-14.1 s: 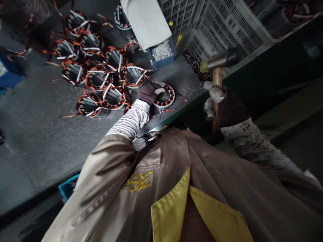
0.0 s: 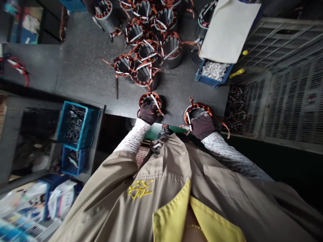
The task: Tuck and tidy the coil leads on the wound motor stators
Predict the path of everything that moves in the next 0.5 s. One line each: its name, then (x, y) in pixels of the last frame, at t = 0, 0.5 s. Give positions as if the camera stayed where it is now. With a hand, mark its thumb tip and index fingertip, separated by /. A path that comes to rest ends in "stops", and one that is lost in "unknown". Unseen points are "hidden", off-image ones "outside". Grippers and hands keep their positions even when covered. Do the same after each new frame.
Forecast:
left hand: (158, 113)/(157, 110) (141, 115)/(141, 106)

